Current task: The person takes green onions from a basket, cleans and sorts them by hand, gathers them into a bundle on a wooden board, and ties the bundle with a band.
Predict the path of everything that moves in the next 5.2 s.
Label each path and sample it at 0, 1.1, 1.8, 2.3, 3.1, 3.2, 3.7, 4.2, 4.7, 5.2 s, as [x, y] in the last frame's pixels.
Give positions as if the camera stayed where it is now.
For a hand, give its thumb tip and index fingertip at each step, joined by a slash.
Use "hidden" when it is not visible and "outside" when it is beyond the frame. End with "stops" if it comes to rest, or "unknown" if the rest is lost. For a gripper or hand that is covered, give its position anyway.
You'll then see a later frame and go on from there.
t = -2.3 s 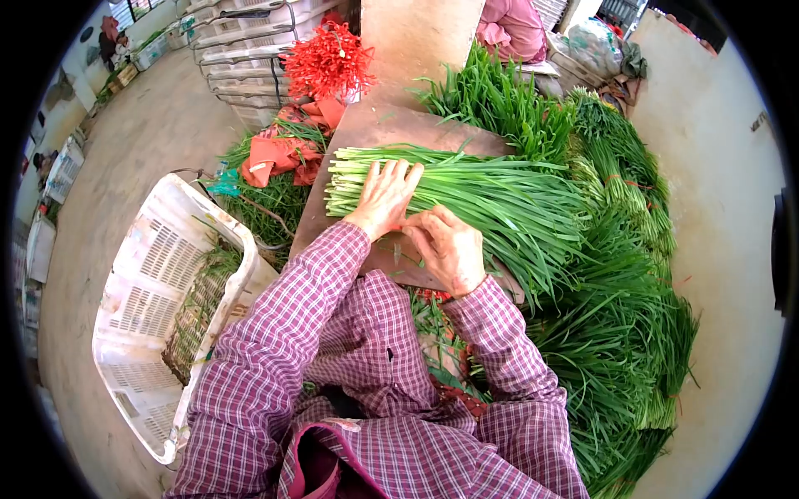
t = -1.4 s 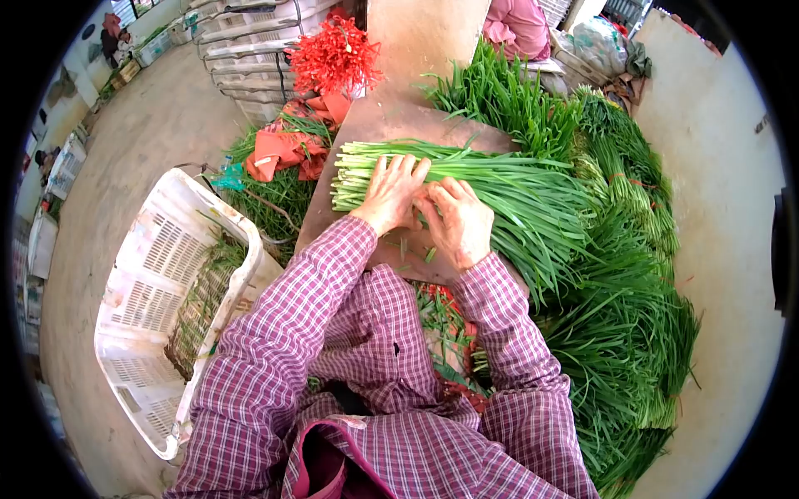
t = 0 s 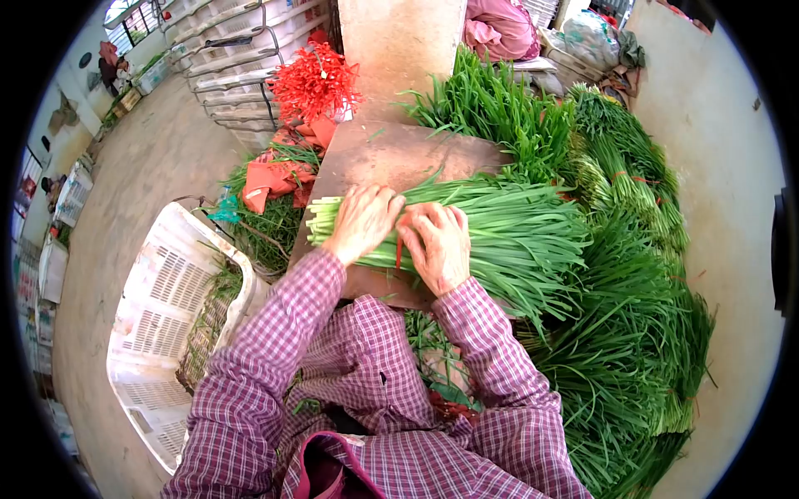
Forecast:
bundle of green onions: [449, 232] [467, 242] [453, 240] [451, 238] [452, 240] [450, 238] [442, 239] stops
left hand: [396, 200]/[390, 196] [385, 179]/[372, 171] [367, 233]/[367, 228] [364, 237]/[367, 229] [364, 228]/[366, 222] [329, 202]/[332, 196] [310, 229]/[314, 226] [336, 238]/[326, 232] [267, 217]/[261, 218] [258, 194]/[254, 197]

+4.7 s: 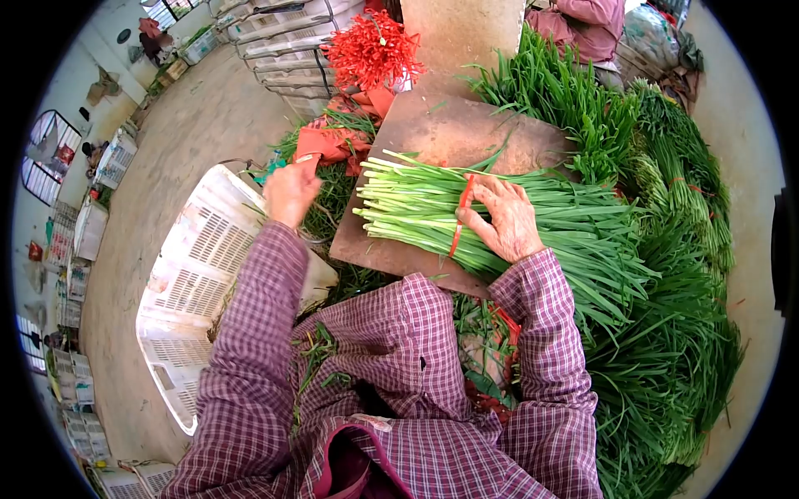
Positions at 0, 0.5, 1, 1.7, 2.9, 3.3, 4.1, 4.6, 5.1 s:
bundle of green onions: [504, 222] [500, 220] [507, 222] [522, 224] [519, 256] [515, 253] [511, 262] [510, 259] [515, 237]
red tie band: [462, 215] [463, 213] [461, 213] [460, 213] [462, 251] [461, 250] [460, 258] [461, 260] [465, 231]
left hand: [317, 183]/[311, 183] [309, 158]/[305, 162] [420, 107]/[422, 110] [449, 166]/[436, 153] [471, 209]/[467, 205] [463, 216]/[465, 210] [461, 265]/[467, 224] [461, 262]/[468, 227] [456, 278]/[451, 187]
right hand: [461, 213]/[470, 199] [462, 214]/[470, 198] [463, 216]/[470, 200] [462, 218]/[468, 203] [469, 234]/[478, 233] [468, 229]/[475, 231] [470, 246]/[483, 241] [473, 242]/[481, 236] [475, 201]/[478, 200]

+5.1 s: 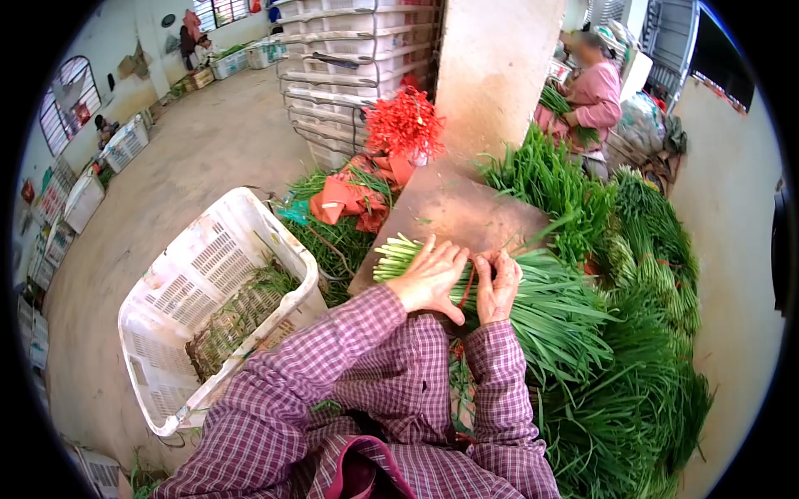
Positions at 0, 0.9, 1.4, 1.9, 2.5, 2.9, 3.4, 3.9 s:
bundle of green onions: [506, 289] [503, 286] [382, 310] [453, 130] [452, 177] [465, 176] [506, 241] [488, 262]
red tie band: [469, 282] [496, 275] [390, 281] [461, 211] [452, 261] [462, 250] [467, 252] [458, 270]
left hand: [457, 319]/[461, 249] [423, 271]/[419, 216] [336, 254]/[414, 252] [424, 111]/[425, 87] [436, 279]/[433, 224] [459, 233]/[449, 197] [505, 193]/[480, 162] [433, 253]/[433, 248]
right hand: [479, 260]/[481, 260] [522, 249]/[520, 251] [471, 264]/[465, 256] [516, 161]/[510, 165] [488, 235]/[487, 239] [499, 231]/[495, 233] [490, 270]/[488, 270] [474, 286]/[472, 287]

